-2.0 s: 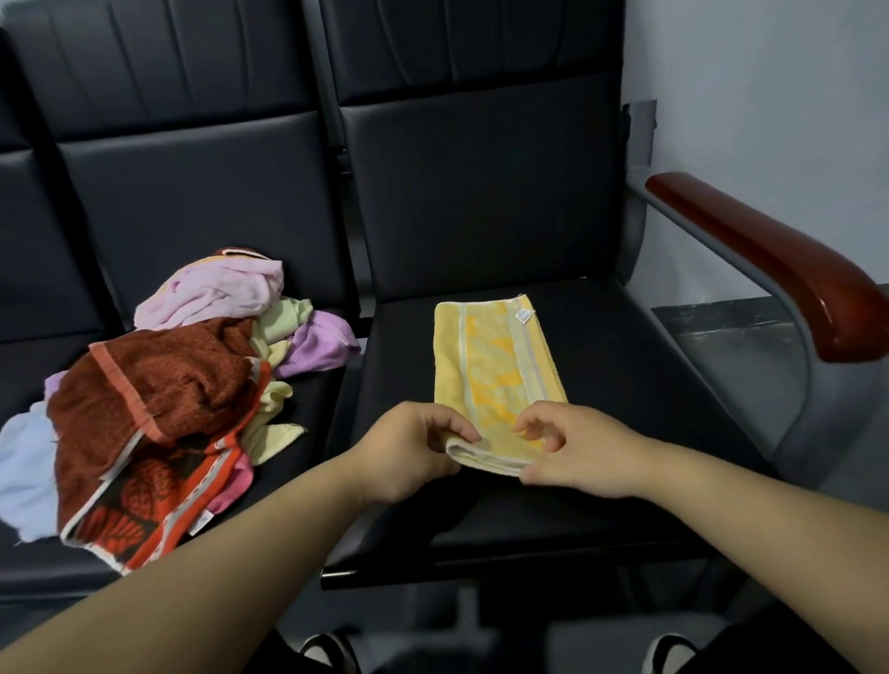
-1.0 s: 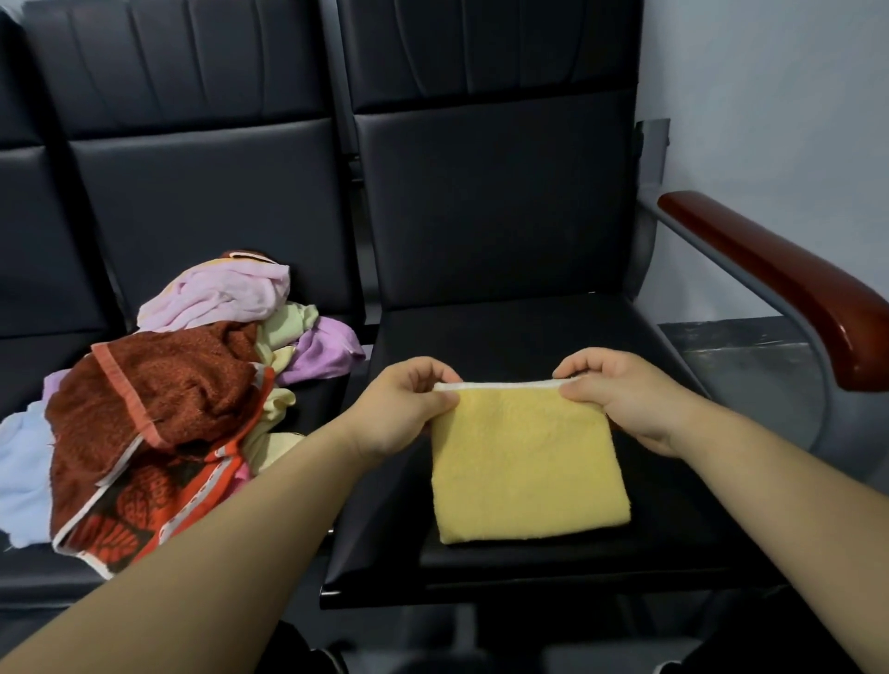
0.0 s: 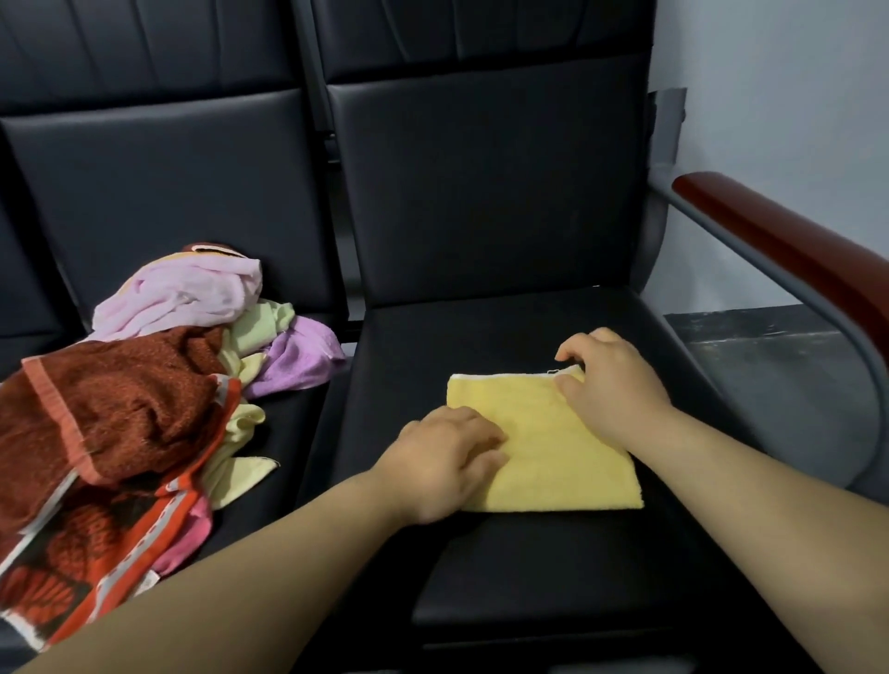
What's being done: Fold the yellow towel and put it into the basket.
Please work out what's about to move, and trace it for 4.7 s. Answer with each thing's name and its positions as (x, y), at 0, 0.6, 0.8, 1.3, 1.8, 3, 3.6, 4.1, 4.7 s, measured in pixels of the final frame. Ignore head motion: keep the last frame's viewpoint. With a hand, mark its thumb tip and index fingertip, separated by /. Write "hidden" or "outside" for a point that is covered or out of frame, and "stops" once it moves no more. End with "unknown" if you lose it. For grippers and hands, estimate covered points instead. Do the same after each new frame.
yellow towel: (542, 442) (497, 431) (507, 449) (489, 424) (491, 413) (856, 492) outside outside outside
left hand: (503, 452)/(503, 433) (467, 487)/(464, 407) (455, 447)/(451, 405) (423, 406)/(420, 382) (430, 396)/(432, 368) (634, 500)/(647, 443) outside outside (546, 480)/(540, 415)
right hand: (558, 370)/(555, 354) (528, 444)/(512, 412) (530, 430)/(525, 406) (549, 408)/(540, 369) (539, 398)/(545, 369) (792, 399)/(768, 361) outside outside (705, 504)/(695, 432)

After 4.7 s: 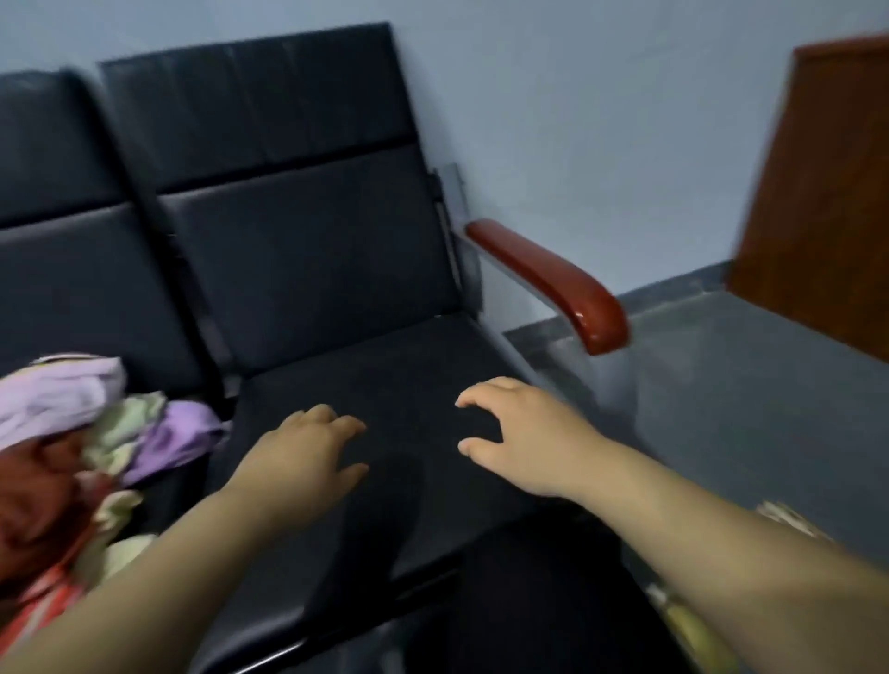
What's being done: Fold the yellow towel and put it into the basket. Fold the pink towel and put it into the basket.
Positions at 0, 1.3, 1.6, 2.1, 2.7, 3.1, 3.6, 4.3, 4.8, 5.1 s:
pink towel: (58, 397) outside outside (287, 444) (344, 423) (330, 430) (300, 430) (297, 434) (313, 407) (311, 407)
left hand: (369, 467)/(365, 421) outside outside (304, 494)/(304, 449) (293, 475)/(298, 449) (274, 472)/(282, 464) (264, 464)/(272, 450) (255, 424)/(267, 423) (262, 415)/(273, 410) (275, 406)/(274, 405)
right hand: (458, 442)/(452, 398) (12, 415)/outside (36, 378)/(16, 369) (379, 377)/(373, 373) (374, 422)/(383, 398) (349, 475)/(325, 467) (340, 405)/(332, 410) (329, 403)/(312, 409) (341, 376)/(325, 385) (362, 388)/(341, 404)

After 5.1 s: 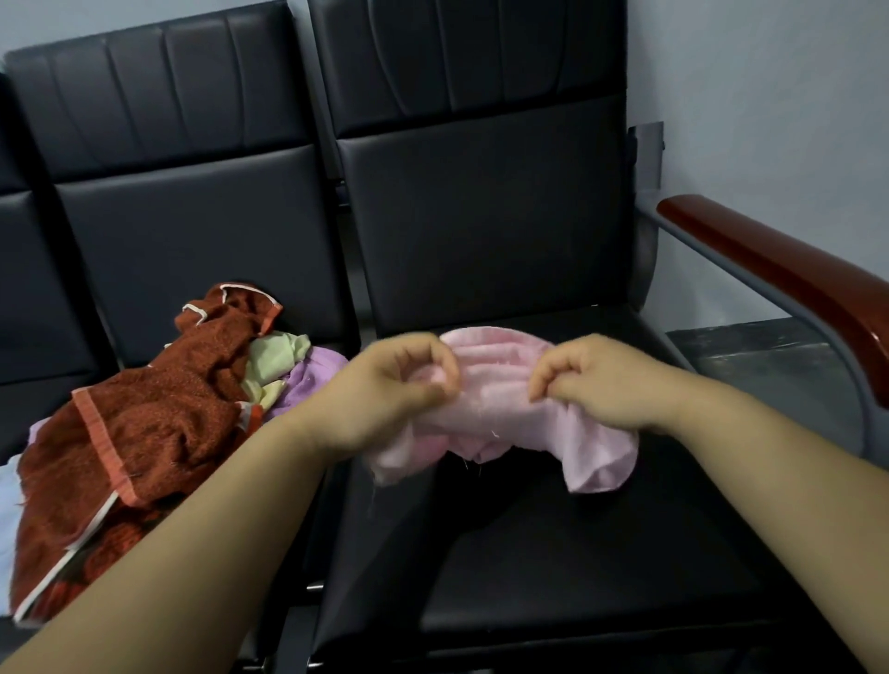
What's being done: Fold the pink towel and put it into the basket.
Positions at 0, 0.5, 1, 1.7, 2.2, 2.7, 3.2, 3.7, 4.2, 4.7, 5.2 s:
pink towel: (497, 400) (490, 403) (478, 400) (482, 395) (460, 229) (460, 352) (424, 11) (490, 452) (511, 569) (526, 560) (512, 558)
left hand: (454, 388)/(455, 387) (427, 352)/(444, 356) (415, 350)/(425, 355) (428, 430)/(431, 415) (342, 7)/outside (273, 182)/(314, 146) outside (393, 518)/(419, 489) (421, 519)/(425, 494) (362, 506)/(399, 469) (350, 455)/(357, 466)
right hand: (546, 386)/(523, 401) (534, 411)/(514, 424) (533, 435)/(513, 438) (556, 344)/(527, 361) (610, 20)/outside (637, 129)/(571, 105) outside (617, 484)/(578, 476) (560, 472)/(537, 462) (556, 462)/(538, 444) (532, 433)/(527, 435)

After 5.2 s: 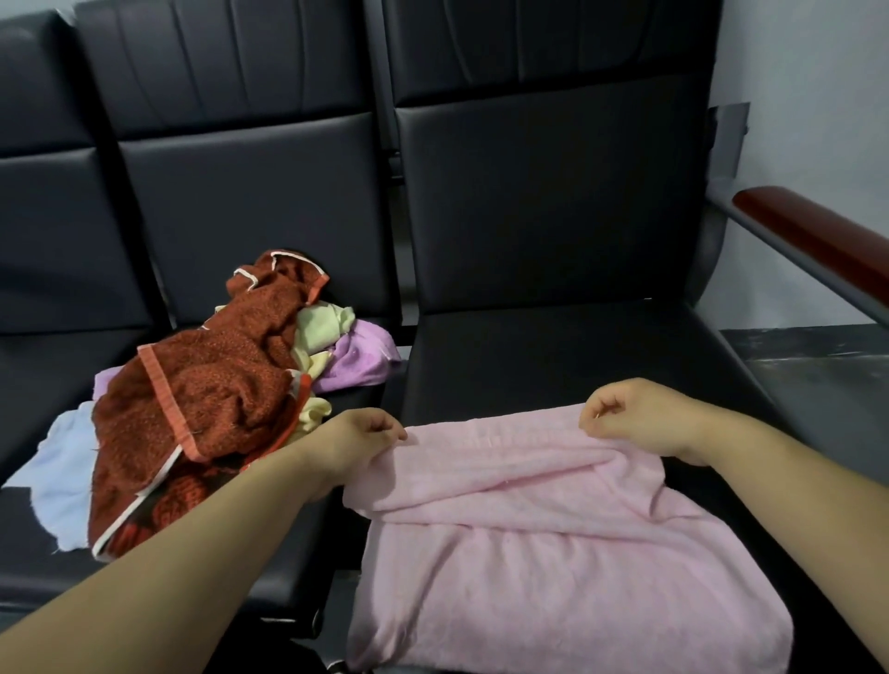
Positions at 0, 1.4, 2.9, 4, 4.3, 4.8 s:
pink towel: (556, 549) (558, 539) (557, 108) (553, 251) (555, 447) (543, 449)
left hand: (398, 432)/(404, 443) (402, 432)/(405, 428) (323, 46)/(340, 20) (351, 198)/(361, 188) (388, 429)/(396, 427) (398, 385)/(399, 383)
right hand: (582, 427)/(578, 429) (615, 403)/(600, 399) outside (799, 143)/(767, 134) (725, 429)/(705, 426) (666, 382)/(657, 376)

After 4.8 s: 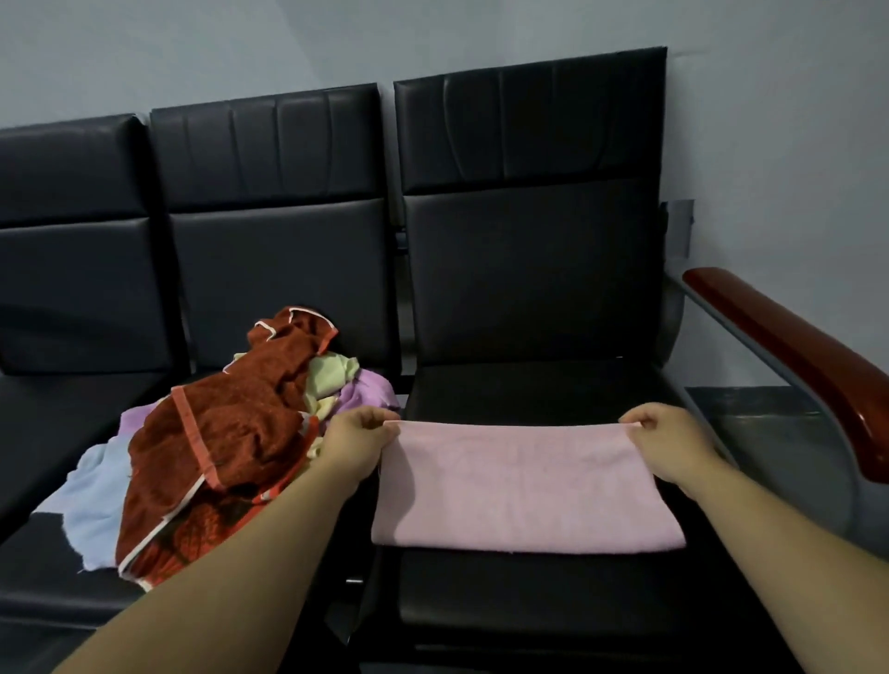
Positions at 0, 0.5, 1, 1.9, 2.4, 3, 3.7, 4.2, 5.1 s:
pink towel: (521, 486) (520, 487) (523, 483) (535, 462) (528, 435) (520, 492) (522, 491) (514, 479) (521, 477)
left hand: (396, 427)/(397, 425) (408, 432)/(411, 432) (532, 494)/(527, 476) (507, 565)/(530, 540) (470, 455)/(477, 448) (457, 426)/(462, 424) (468, 426)/(465, 420) (490, 518)/(495, 500) (473, 461)/(476, 448)
right hand: (626, 429)/(618, 424) (624, 433)/(607, 431) (576, 459)/(560, 441) (586, 561)/(569, 510) (595, 476)/(588, 453) (583, 443)/(572, 436) (570, 424)/(578, 444) (536, 538)/(525, 518) (563, 488)/(549, 452)

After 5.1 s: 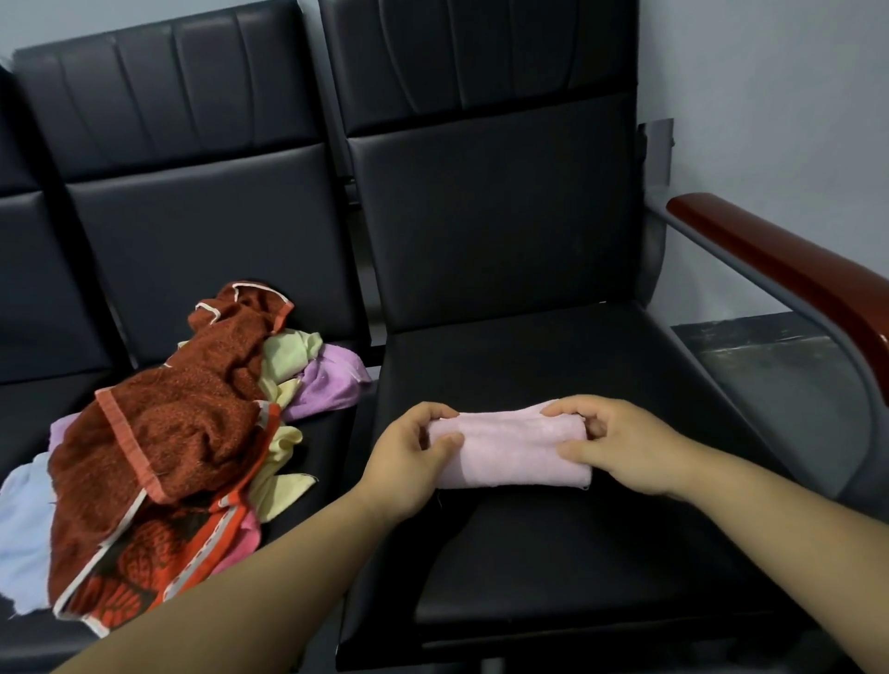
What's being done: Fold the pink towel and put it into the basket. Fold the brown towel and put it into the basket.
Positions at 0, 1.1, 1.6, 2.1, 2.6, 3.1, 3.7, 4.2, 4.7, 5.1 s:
pink towel: (511, 447) (509, 434) (507, 441) outside outside outside hidden hidden hidden hidden
brown towel: (164, 447) (164, 447) (164, 447) (164, 447) (164, 447) (164, 447) (164, 447) (164, 447) (170, 446) (187, 414)
left hand: (457, 435)/(459, 421) (457, 418)/(470, 422) (455, 449)/(475, 430) (833, 540)/(861, 493) outside outside (500, 483)/(493, 432) (137, 465)/(120, 427) (93, 446)/(91, 430) (111, 384)/(110, 364)
right hand: (559, 454)/(540, 417) (544, 406)/(543, 405) (548, 433)/(531, 421) outside outside outside (649, 487)/(637, 433) (252, 437)/(256, 411) (203, 424)/(200, 401) (245, 347)/(234, 332)

